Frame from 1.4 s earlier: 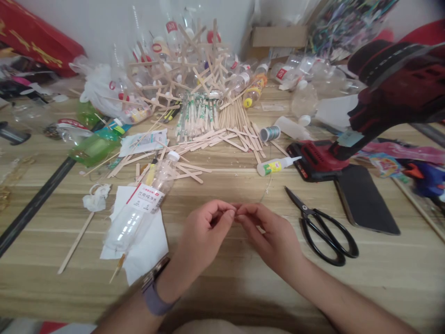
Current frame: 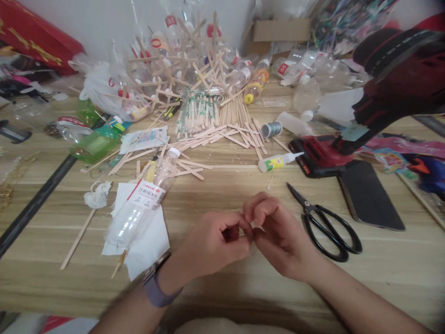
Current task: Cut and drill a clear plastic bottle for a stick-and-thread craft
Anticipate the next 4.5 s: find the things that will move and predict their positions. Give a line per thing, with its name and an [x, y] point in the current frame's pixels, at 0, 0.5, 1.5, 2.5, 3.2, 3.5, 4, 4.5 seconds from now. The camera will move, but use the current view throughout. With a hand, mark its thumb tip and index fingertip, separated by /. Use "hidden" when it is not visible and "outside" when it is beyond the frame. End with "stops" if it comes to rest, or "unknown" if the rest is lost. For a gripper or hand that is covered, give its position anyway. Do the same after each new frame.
small white plastic ring tied to thread: [250, 232] [251, 230] [240, 225] [240, 221] [239, 221] [241, 223] [243, 221] [241, 226]
left hand: [244, 245]/[247, 247] [241, 237]/[247, 238] [235, 221]/[236, 222] [234, 217]/[236, 223] [235, 218]/[236, 223] [236, 219]/[239, 225] [235, 218]/[240, 222] [242, 212]/[239, 219]
right hand: [255, 235]/[258, 231] [256, 233]/[260, 227] [246, 207]/[238, 209] [246, 213]/[243, 221] [246, 215]/[241, 220] [248, 216]/[245, 226] [248, 213]/[247, 221] [246, 210]/[244, 214]

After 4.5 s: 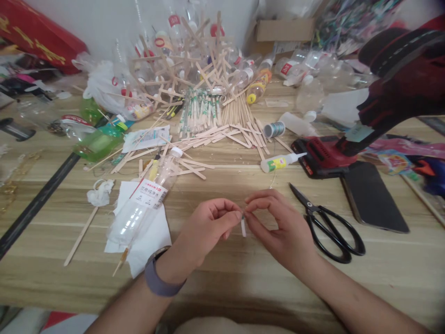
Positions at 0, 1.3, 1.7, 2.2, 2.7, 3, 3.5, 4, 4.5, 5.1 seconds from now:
small white plastic ring tied to thread: [243, 225] [241, 212] [244, 217] [240, 222] [238, 214] stops
left hand: [244, 212]/[242, 219] [240, 210]/[239, 217] [240, 215]/[241, 220] [234, 208]/[235, 213] [230, 207]/[233, 211] [233, 212]/[237, 210] [236, 217]/[242, 218] [237, 214]/[242, 216] [234, 215]/[239, 220] [238, 214]/[242, 216]
right hand: [249, 209]/[247, 214] [247, 212]/[243, 216] [251, 214]/[248, 219] [250, 221]/[245, 225] [246, 222]/[242, 222] [252, 216]/[244, 220] [248, 221]/[239, 227] [249, 221]/[240, 226] [245, 221]/[240, 226] [245, 221]/[243, 224]

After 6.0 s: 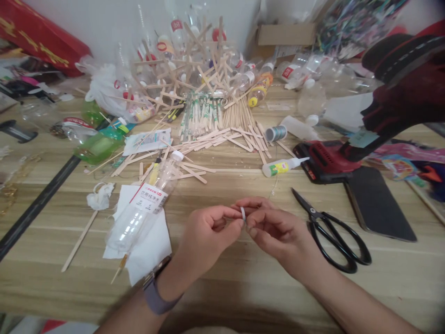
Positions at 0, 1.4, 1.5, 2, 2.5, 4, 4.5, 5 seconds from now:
left hand: [242, 223]/[245, 222] [237, 221]/[245, 223] [238, 221]/[246, 224] [234, 221]/[238, 229] [236, 219]/[238, 224] [244, 218]/[242, 225] [240, 218]/[240, 227] [237, 216]/[238, 224]
right hand: [246, 228]/[246, 233] [246, 223]/[243, 228] [246, 223]/[245, 228] [240, 227]/[246, 233] [241, 224]/[244, 222] [245, 215]/[244, 220] [247, 219]/[243, 225] [247, 216]/[242, 215]

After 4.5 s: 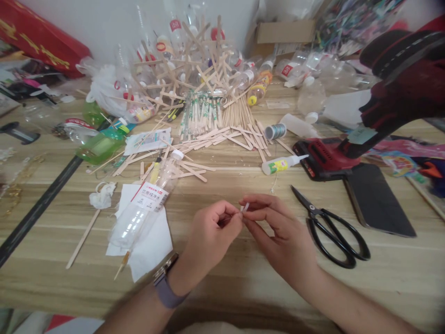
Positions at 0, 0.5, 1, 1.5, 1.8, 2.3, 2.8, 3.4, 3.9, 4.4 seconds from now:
small white plastic ring tied to thread: [245, 209] [244, 213] [244, 214] [247, 216] [247, 216] [243, 220] [245, 218] [245, 221] stops
right hand: [247, 215]/[242, 222] [246, 213]/[242, 212] [244, 213]/[243, 217] [247, 212]/[246, 220] [244, 212]/[243, 221] [251, 219]/[247, 224] [254, 218]/[249, 228] [249, 217]/[246, 224] [249, 214]/[247, 220] [252, 216]/[247, 220]

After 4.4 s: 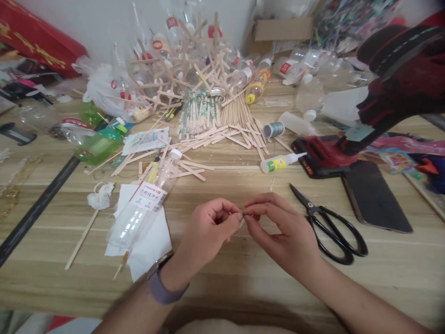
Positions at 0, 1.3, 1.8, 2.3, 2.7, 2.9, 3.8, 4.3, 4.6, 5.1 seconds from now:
small white plastic ring tied to thread: [241, 221] [246, 215] [243, 209] [246, 218] [242, 213] [241, 214] [242, 218] [242, 221] [242, 219] [243, 210]
left hand: [242, 214]/[239, 219] [239, 217]/[241, 219] [238, 223]/[237, 232] [238, 217]/[234, 220] [236, 205]/[238, 219] [239, 205]/[239, 218] [234, 217]/[236, 228] [241, 221]/[247, 232] [241, 224]/[249, 235] [246, 224]/[255, 225]
right hand: [250, 214]/[245, 218] [253, 214]/[250, 221] [249, 220]/[245, 227] [243, 217]/[238, 212] [248, 213]/[239, 213] [247, 213]/[239, 214] [248, 217]/[244, 224] [251, 221]/[246, 228] [251, 224]/[245, 230] [255, 216]/[252, 223]

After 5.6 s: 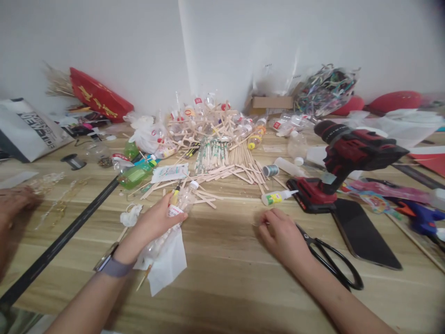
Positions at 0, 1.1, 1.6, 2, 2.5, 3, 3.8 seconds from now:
small white plastic ring tied to thread: hidden [270, 224] [270, 224] [270, 224] [270, 224] [259, 220] [239, 211]
clear plastic bottle with white cap and red-white label: [169, 221] [219, 214] [210, 200] [200, 198] stops
thin wooden skewer axle: [144, 277] [210, 271] [235, 257] [235, 243] [239, 249] stops
left hand: [185, 211]/[176, 195] [220, 187]/[236, 191] [199, 179]/[211, 185] [193, 182]/[199, 185] stops
right hand: [264, 223]/[261, 227] [238, 217]/[230, 218] [243, 222]/[237, 222] [230, 240]/[238, 250] [236, 243]/[241, 257] stops

